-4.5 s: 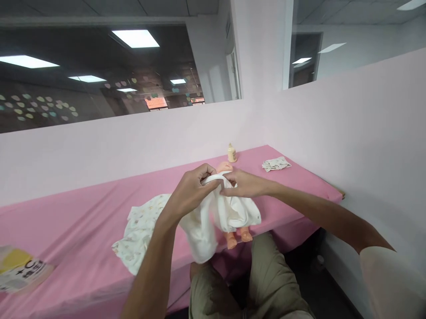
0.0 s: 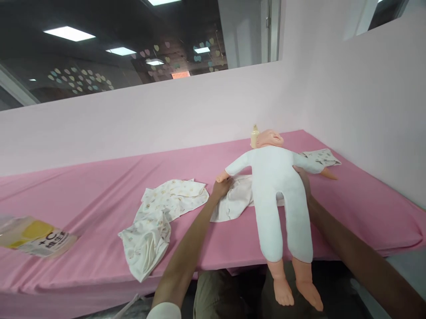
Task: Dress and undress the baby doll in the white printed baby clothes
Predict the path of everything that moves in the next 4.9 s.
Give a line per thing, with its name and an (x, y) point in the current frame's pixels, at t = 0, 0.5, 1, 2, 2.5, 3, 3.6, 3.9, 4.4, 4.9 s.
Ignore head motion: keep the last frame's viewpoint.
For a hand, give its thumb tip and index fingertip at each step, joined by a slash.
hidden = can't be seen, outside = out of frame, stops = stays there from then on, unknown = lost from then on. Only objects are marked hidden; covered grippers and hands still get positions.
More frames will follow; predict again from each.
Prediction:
baby doll: (274, 173) (266, 182) (260, 189) (261, 195) (261, 195) (261, 195) (258, 187) stops
white printed baby shirt: (240, 195) (234, 198) (227, 201) (230, 196) (231, 187) (234, 187) (264, 183) (281, 185) (285, 188) (286, 187)

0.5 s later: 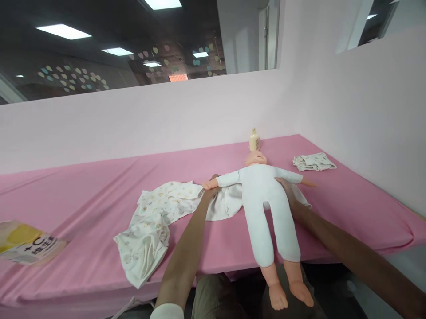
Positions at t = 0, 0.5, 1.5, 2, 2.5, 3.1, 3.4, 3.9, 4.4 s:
baby doll: (267, 184) (260, 191) (262, 196) (262, 196) (262, 196) (257, 190) stops
white printed baby shirt: (233, 200) (227, 203) (232, 197) (231, 189) (235, 189) (264, 186) (280, 188) (283, 191) (284, 190)

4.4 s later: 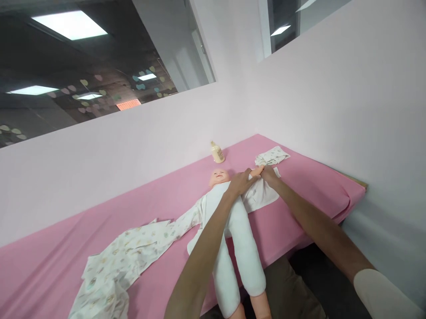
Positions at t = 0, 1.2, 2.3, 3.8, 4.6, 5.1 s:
baby doll: (225, 206) (228, 211) (227, 219) stops
white printed baby shirt: (253, 194) (242, 190) (228, 204) (222, 197) (220, 202) (220, 201)
left hand: (258, 176)/(252, 177) (235, 190)/(235, 185) (217, 223)/(217, 217) (212, 190)/(216, 192) (214, 191)/(219, 190) (212, 191)/(213, 195)
right hand: (257, 172)/(256, 173) (253, 189)/(253, 176) (238, 222)/(236, 223) (221, 184)/(219, 187) (218, 190)/(211, 190) (222, 193)/(212, 190)

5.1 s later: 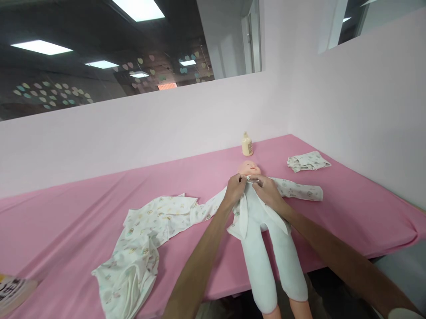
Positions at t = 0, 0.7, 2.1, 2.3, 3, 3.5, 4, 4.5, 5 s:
left hand: (245, 179)/(246, 184) (239, 195)/(238, 198) (247, 192)/(247, 189) (247, 193)/(248, 195) (246, 196)/(249, 199) (247, 188)/(249, 197) (249, 201)/(244, 193) (244, 210)/(241, 213) (246, 209)/(248, 208)
right hand: (256, 184)/(246, 179) (259, 191)/(257, 194) (259, 188)/(254, 191) (258, 188)/(254, 190) (256, 196)/(247, 193) (260, 199)/(249, 189) (259, 206)/(257, 194) (268, 216)/(265, 218) (267, 206)/(264, 209)

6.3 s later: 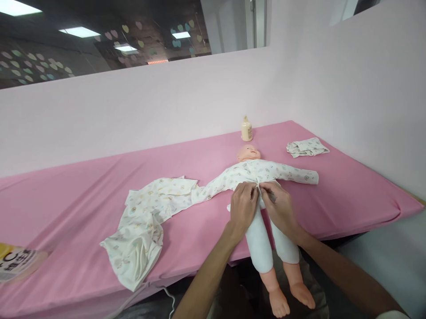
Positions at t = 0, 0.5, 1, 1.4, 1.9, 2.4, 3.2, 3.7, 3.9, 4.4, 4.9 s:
white printed baby shirt: (254, 174) (253, 174) (253, 174) (257, 176) (263, 168) (273, 167) (264, 167) (303, 244) stops
white printed baby pants: (308, 148) (308, 148) (308, 148) (308, 148) (308, 148) (308, 148) (310, 146) (287, 141) (312, 160) hidden hidden
left hand: (255, 189)/(258, 192) (255, 191)/(260, 194) (253, 189)/(255, 196) (236, 210)/(239, 209) (232, 170)/(233, 173) (231, 187)/(229, 195) (230, 194)/(231, 191) (244, 172)/(237, 165) (291, 161)/(269, 137) unknown
right hand: (264, 189)/(257, 188) (261, 188)/(255, 188) (261, 191)/(257, 194) (278, 206)/(272, 200) (268, 164)/(267, 167) (281, 183)/(280, 187) (291, 152)/(290, 150) (302, 111)/(304, 113) (281, 122)/(288, 124) unknown

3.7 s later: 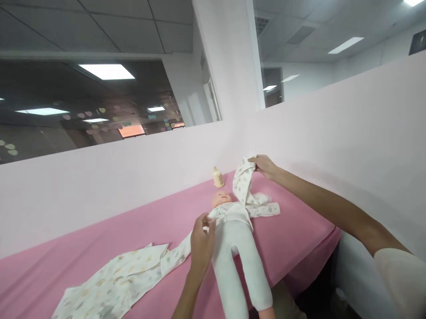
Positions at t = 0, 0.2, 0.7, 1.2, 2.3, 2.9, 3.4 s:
baby doll: (232, 230) (232, 230) (232, 230) (232, 230) (232, 230) (235, 231) (234, 243)
white printed baby pants: (244, 184) (244, 199) (235, 307) hidden hidden outside outside
left hand: (214, 219)/(208, 214) (235, 202)/(223, 188) (143, 222)/(159, 213) (229, 263)/(228, 246) outside (245, 295)/(248, 267) outside/(272, 315)
right hand: (248, 163)/(249, 164) (223, 180)/(229, 180) (262, 170)/(263, 165) (240, 284)/(236, 271) outside outside outside/(234, 307)

